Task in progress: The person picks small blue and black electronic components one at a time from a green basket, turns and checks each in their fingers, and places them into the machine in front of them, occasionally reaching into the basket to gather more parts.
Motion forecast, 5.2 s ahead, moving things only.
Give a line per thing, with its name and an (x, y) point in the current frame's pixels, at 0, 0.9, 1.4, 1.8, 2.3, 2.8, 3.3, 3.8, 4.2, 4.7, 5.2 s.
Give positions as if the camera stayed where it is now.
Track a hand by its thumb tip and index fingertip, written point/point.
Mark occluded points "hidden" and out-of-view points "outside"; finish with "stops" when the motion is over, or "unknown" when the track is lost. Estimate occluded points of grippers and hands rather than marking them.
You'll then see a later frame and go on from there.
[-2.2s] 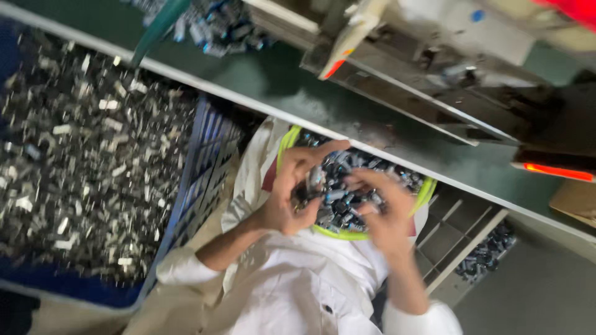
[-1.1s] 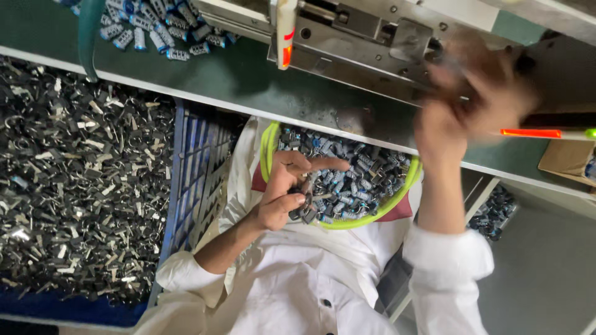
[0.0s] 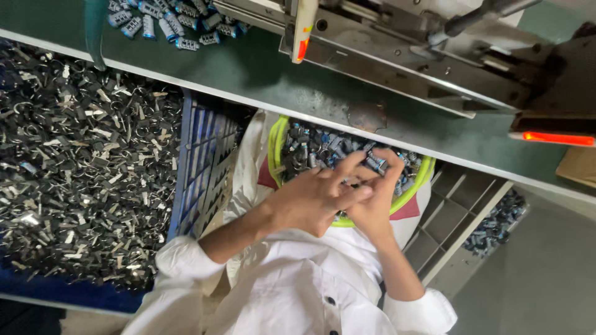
blue and black capacitor: (375, 164) (382, 188) (449, 36) (436, 38) (419, 40) hidden hidden hidden hidden hidden hidden
blue and black capacitor: hidden hidden hidden hidden (354, 195) (354, 186) (452, 46) (431, 44) (431, 44) hidden hidden
blue and black capacitor: hidden hidden hidden hidden hidden hidden hidden hidden (352, 196) (368, 180) (436, 35)
left hand: (329, 209)/(356, 188) (262, 207)/(209, 183) (282, 189)/(285, 183) (329, 167)/(329, 167) (334, 197)/(341, 191) (293, 210)/(302, 204) (303, 191)/(294, 185) (323, 197)/(321, 189) (340, 199)/(339, 191) (307, 178)/(310, 179) (301, 182)/(305, 186)
right hand: (346, 187)/(376, 155) (381, 193)/(400, 177) (462, 45)/(472, 35) (436, 96)/(434, 77) (349, 200)/(361, 194) (354, 186)/(362, 181) (470, 71)/(479, 61) (437, 113)/(443, 95) (369, 190)/(371, 192) (365, 182)/(377, 172) (448, 33)/(453, 37)

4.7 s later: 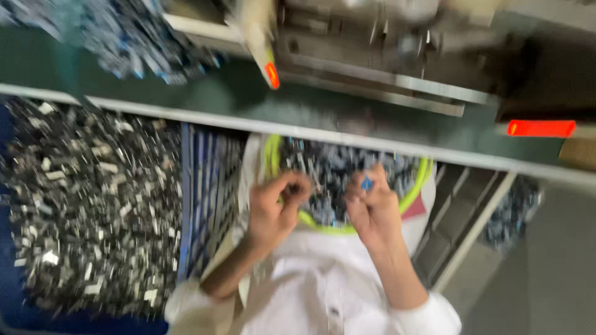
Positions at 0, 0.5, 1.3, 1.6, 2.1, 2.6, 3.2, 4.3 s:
blue and black capacitor: (367, 184) (410, 37) (406, 45) (406, 45) hidden hidden hidden hidden
blue and black capacitor: hidden hidden (340, 189) (339, 185) (448, 73) (402, 44) hidden hidden
left hand: (305, 189)/(308, 190) (298, 195)/(304, 198) (324, 195)/(323, 184) (314, 204)/(322, 191) (220, 188)/(276, 160) (322, 204)/(321, 176) (313, 192)/(313, 183) (337, 202)/(333, 187)
right hand: (364, 186)/(375, 175) (421, 34)/(425, 39) (346, 192)/(356, 184) (338, 187)/(353, 180) (422, 82)/(442, 77) (420, 37)/(415, 39) (341, 207)/(351, 187) (350, 191)/(359, 183)

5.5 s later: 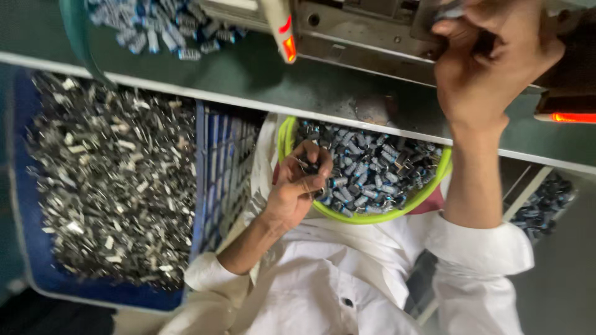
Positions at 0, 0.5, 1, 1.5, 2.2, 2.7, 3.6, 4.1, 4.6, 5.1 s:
blue and black capacitor: hidden (337, 181) (352, 181) (480, 113) (443, 16) (443, 16) hidden hidden hidden hidden
blue and black capacitor: hidden hidden hidden hidden hidden (348, 165) (409, 165) (450, 15) (436, 17) (436, 17)
bunch of black metal clips: (310, 170) (304, 168) (311, 181) (303, 174) (296, 157) (323, 167) hidden hidden hidden hidden
left hand: (325, 185)/(311, 161) (324, 190)/(306, 164) (340, 185)/(322, 171) (326, 182)/(308, 162) (320, 163)/(302, 149) (342, 182)/(328, 156) (152, 157)/(119, 148) (311, 182)/(312, 164) (326, 183)/(327, 176) (335, 192)/(343, 189)
right hand: (469, 20)/(474, 12) (330, 186)/(339, 169) (347, 183)/(368, 179) (469, 106)/(500, 120) (443, 112)/(439, 91) (357, 182)/(356, 176) (406, 162)/(425, 160) (463, 20)/(460, 17) (338, 189)/(348, 169) (363, 186)/(375, 184)

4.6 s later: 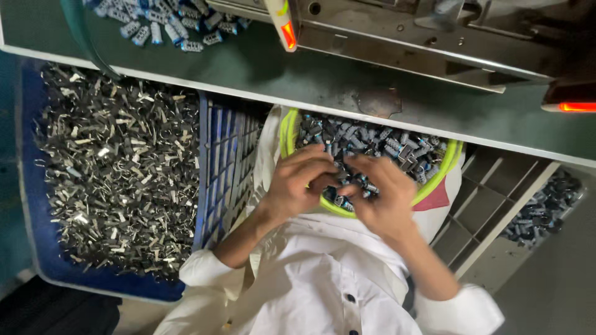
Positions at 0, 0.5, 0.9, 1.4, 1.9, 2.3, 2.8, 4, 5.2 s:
blue and black capacitor: hidden (363, 185) (378, 175) (375, 179) (365, 187) (367, 192) (366, 191) outside hidden
left hand: (329, 179)/(331, 171) (338, 187)/(347, 184) (332, 186)/(333, 182) (357, 192)/(356, 183) (364, 186)/(371, 180) (367, 190)/(372, 185) (367, 191)/(370, 178) (349, 183)/(350, 178) (337, 206)/(338, 201)
right hand: (341, 184)/(352, 164) (367, 182)/(380, 180) (374, 178)/(384, 167) (374, 184)/(379, 171) (360, 192)/(364, 176) (364, 194)/(377, 187) (370, 194)/(380, 193) outside (373, 181)/(388, 174)

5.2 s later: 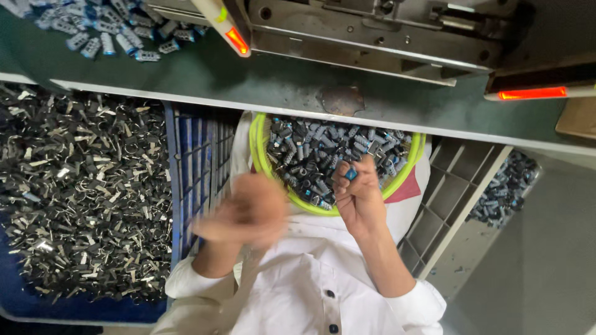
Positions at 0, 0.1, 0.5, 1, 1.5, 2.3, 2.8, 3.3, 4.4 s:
blue and black capacitor: (350, 173) (349, 175) (427, 57) (410, 31) (393, 5) hidden hidden hidden hidden
blue and black capacitor: hidden hidden hidden hidden (351, 172) (430, 85) (400, 9) (394, 14) hidden
left hand: (310, 206)/(312, 201) (287, 202)/(298, 203) (312, 178)/(312, 173) (342, 188)/(332, 176) (336, 178)/(338, 168) (158, 163)/(181, 153) (309, 201)/(320, 182) (320, 188)/(315, 181) (312, 183)/(315, 175)
right hand: (346, 179)/(360, 170) (348, 175)/(358, 167) (423, 58)/(450, 61) (421, 34)/(406, 23) (359, 171)/(362, 166) (420, 78)/(455, 85) (427, 22)/(409, 17) (341, 187)/(341, 181) (343, 176)/(356, 164)

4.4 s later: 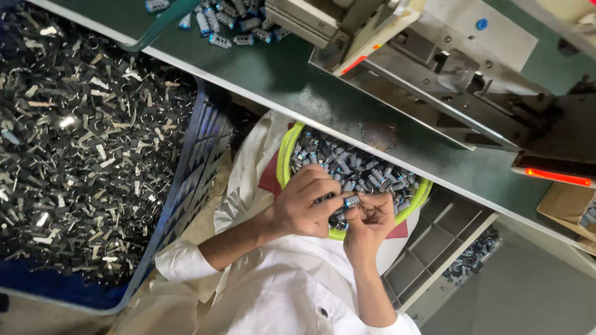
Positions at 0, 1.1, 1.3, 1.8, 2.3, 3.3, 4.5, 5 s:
blue and black capacitor: (351, 201) (460, 73) (449, 75) (450, 79) (450, 79) hidden hidden hidden
blue and black capacitor: hidden hidden hidden (348, 200) (358, 191) (465, 70) hidden hidden
left hand: (329, 204)/(338, 198) (338, 193)/(334, 204) (342, 197)/(338, 209) (345, 204)/(345, 188) (323, 222)/(334, 206) (385, 108)/(374, 108) (383, 122)/(378, 113) (384, 122)/(378, 113)
right hand: (353, 205)/(365, 197) (465, 80)/(477, 84) (467, 84)/(467, 73) (347, 205)/(352, 202) (357, 194)/(370, 194) (581, 67)/outside unknown

